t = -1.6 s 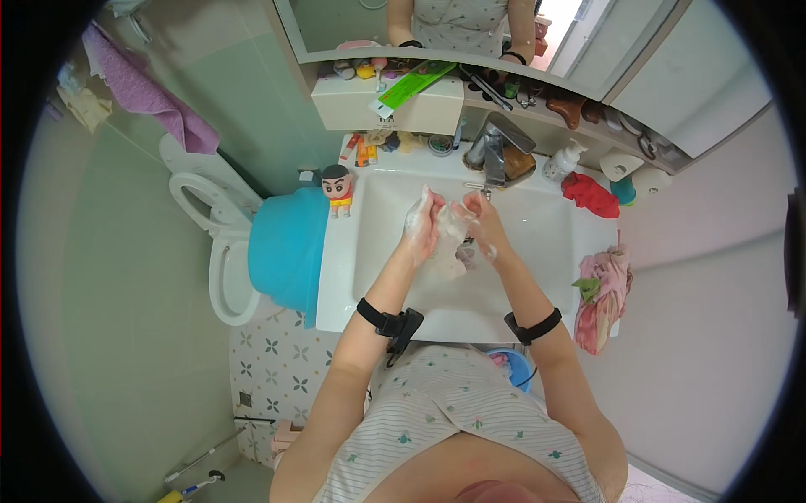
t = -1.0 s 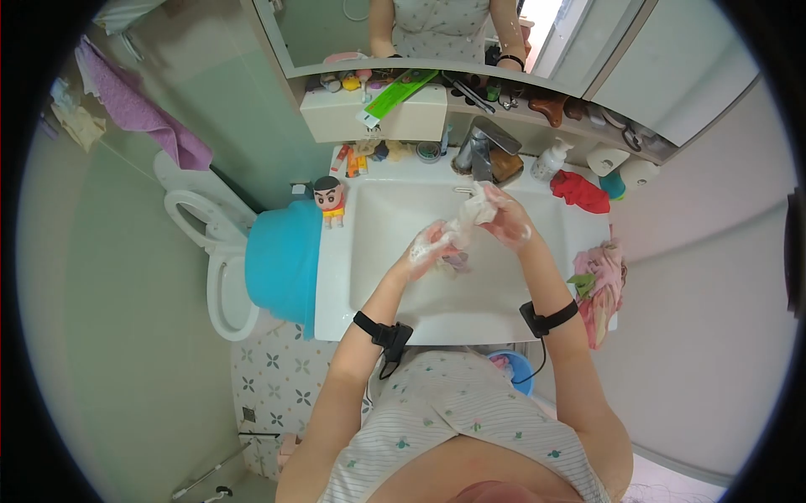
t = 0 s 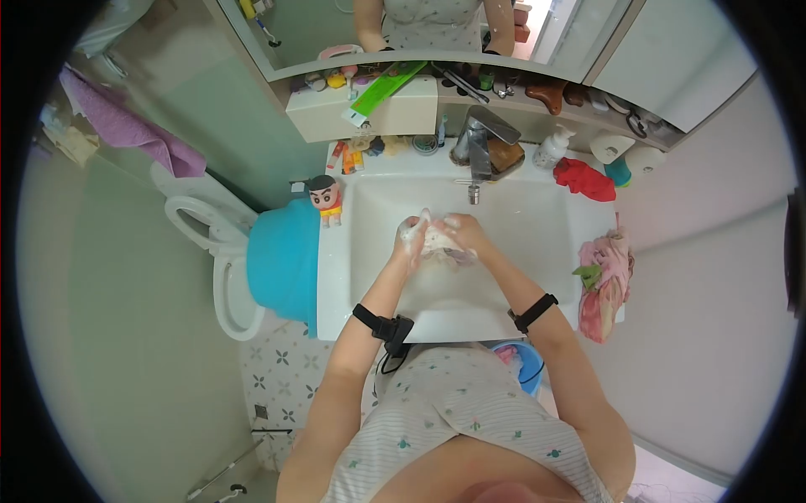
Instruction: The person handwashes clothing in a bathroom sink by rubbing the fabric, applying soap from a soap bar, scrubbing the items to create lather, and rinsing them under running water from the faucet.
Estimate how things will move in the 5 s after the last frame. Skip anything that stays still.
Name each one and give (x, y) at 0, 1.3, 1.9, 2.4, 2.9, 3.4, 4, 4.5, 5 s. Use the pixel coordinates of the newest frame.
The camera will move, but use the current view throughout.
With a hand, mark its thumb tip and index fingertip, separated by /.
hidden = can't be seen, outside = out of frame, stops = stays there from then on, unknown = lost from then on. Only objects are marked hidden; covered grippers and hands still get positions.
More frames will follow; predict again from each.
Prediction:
cream white sock: (438, 238) (504, 247) stops
cream white sock: (438, 263) (420, 249) (442, 230) (436, 240) (420, 253) (437, 235) (418, 252) (432, 250) (414, 250)
left hand: (421, 210)/(434, 222) (410, 244)/(405, 231) (446, 224)/(447, 223) (431, 212)/(447, 221) (435, 217)/(452, 219) (443, 223)/(439, 216) (426, 215)/(440, 220) (421, 218)/(444, 217) (431, 214)/(445, 216)
right hand: (434, 220)/(443, 228) (446, 258)/(445, 247) (465, 206)/(451, 218) (427, 217)/(434, 227) (439, 210)/(445, 225) (450, 203)/(444, 223) (429, 221)/(434, 222) (429, 204)/(439, 219) (433, 200)/(445, 210)

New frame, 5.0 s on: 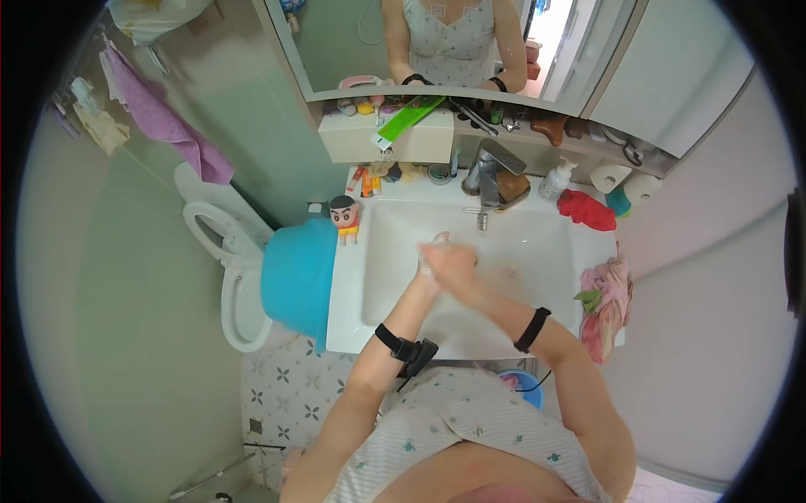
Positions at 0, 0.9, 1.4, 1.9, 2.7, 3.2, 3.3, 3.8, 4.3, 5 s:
cream white sock: (427, 262) (457, 258) (468, 255) (460, 267) (442, 255) (456, 253) (440, 266) (456, 270) (464, 257) (465, 263)
left hand: (443, 235)/(455, 238) (459, 238)/(463, 248) (462, 251)/(463, 249) (456, 235)/(465, 242) (448, 238)/(471, 243) (445, 232)/(454, 237) (447, 234)/(458, 239) (441, 235)/(465, 246) (461, 268)/(458, 254) (451, 232)/(463, 236)
right hand: (445, 223)/(456, 233) (454, 245)/(464, 243) (478, 214)/(472, 219) (457, 222)/(467, 238) (444, 233)/(452, 239) (460, 230)/(461, 246) (449, 236)/(454, 246) (453, 234)/(454, 239) (466, 241)/(473, 239) (449, 247)/(455, 248)

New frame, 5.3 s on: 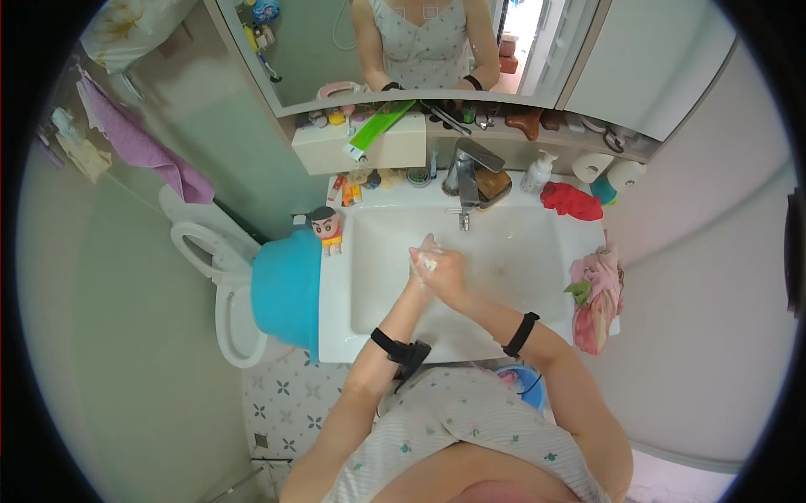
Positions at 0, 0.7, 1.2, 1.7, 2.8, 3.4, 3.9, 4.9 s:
cream white sock: (428, 264) (430, 262) (443, 272) (446, 271) (438, 275) (445, 267) (418, 276) (510, 283)
left hand: (422, 234)/(440, 238) (438, 240)/(451, 247) (430, 241)/(442, 248) (433, 239)/(447, 244) (426, 238)/(450, 249) (443, 265)/(442, 262) (430, 248)/(451, 250) (408, 265)/(405, 264)
right hand: (422, 242)/(430, 245) (436, 238)/(445, 252) (422, 232)/(430, 239) (442, 223)/(446, 238) (426, 244)/(435, 250) (443, 235)/(448, 242) (432, 236)/(437, 245) (458, 290)/(460, 275)

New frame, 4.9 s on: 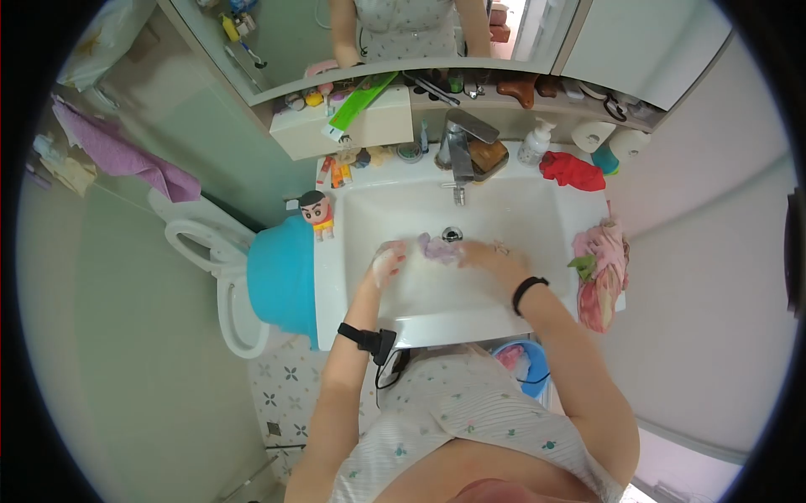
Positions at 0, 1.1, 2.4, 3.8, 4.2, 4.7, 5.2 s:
lilac sock: (431, 246) (446, 239) (433, 246) (432, 248) (427, 245) (418, 245) (435, 245)
left hand: (402, 245)/(400, 244) (438, 254)/(442, 233) (421, 214)/(439, 226) (426, 223)/(439, 226) (421, 220)/(430, 238) (416, 219)/(436, 218) (429, 231)/(433, 247)
right hand: (458, 267)/(459, 251) (453, 216)/(448, 247) (431, 214)/(440, 224) (414, 224)/(423, 239) (433, 239)/(442, 246) (428, 221)/(430, 219) (440, 212)/(443, 223)

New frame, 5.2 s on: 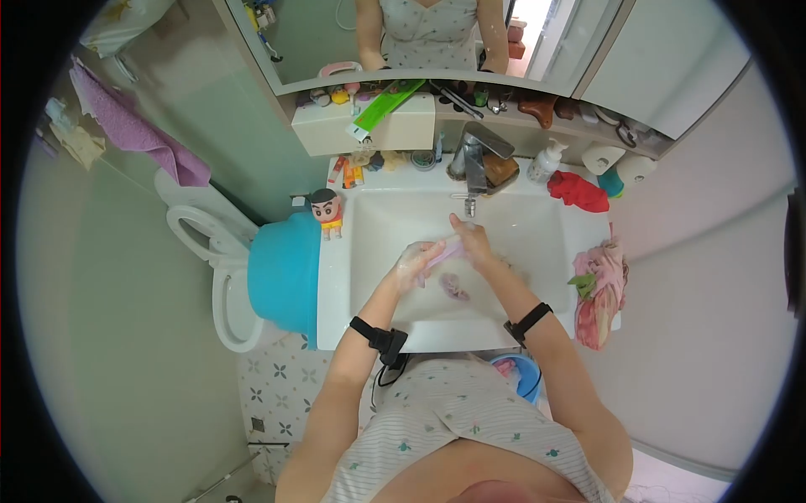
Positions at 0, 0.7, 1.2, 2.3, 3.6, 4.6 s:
left hand: (440, 238)/(442, 255) (435, 234)/(451, 244) (439, 238)/(446, 255) (435, 229)/(439, 241) (429, 229)/(438, 236) (433, 224)/(445, 239)
right hand: (451, 221)/(452, 232) (433, 225)/(441, 238) (452, 232)/(462, 238) (445, 232)/(440, 242) (445, 239)/(448, 241) (425, 234)/(436, 243)

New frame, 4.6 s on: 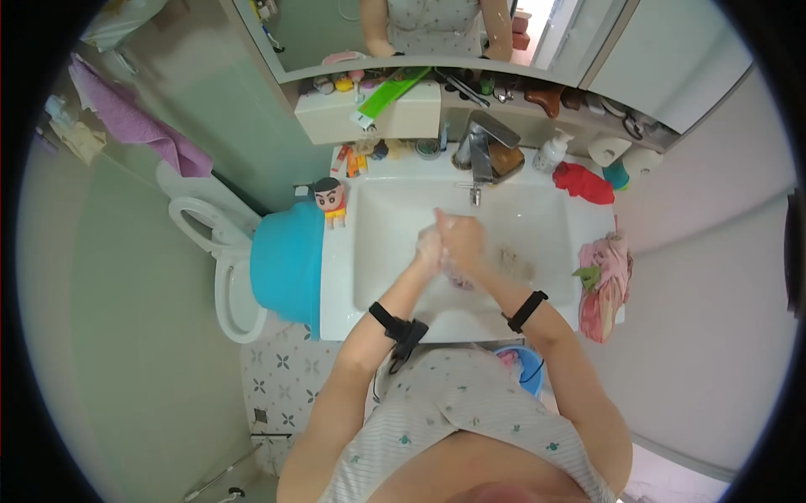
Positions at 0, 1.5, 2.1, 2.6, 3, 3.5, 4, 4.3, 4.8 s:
lilac sock: (443, 251) (467, 233) (459, 227) (457, 234) (449, 246) (515, 247) stops
lilac sock: (460, 280) (460, 280) (460, 280) (460, 280) (458, 277) (456, 272) (452, 241) (452, 243) (466, 227)
left hand: (438, 213)/(450, 228) (461, 221)/(457, 229) (433, 207)/(434, 210) (452, 215)/(463, 228) (446, 215)/(463, 224) (440, 230)/(437, 232) (454, 242)/(450, 238) (448, 237)/(451, 239) (460, 230)/(459, 223)
right hand: (430, 223)/(441, 233) (462, 206)/(462, 227) (466, 232)/(462, 234) (448, 231)/(451, 233) (445, 242)/(449, 241) (466, 288)/(465, 277) (464, 234)/(460, 225) (474, 224)/(466, 217) (461, 218)/(460, 221)

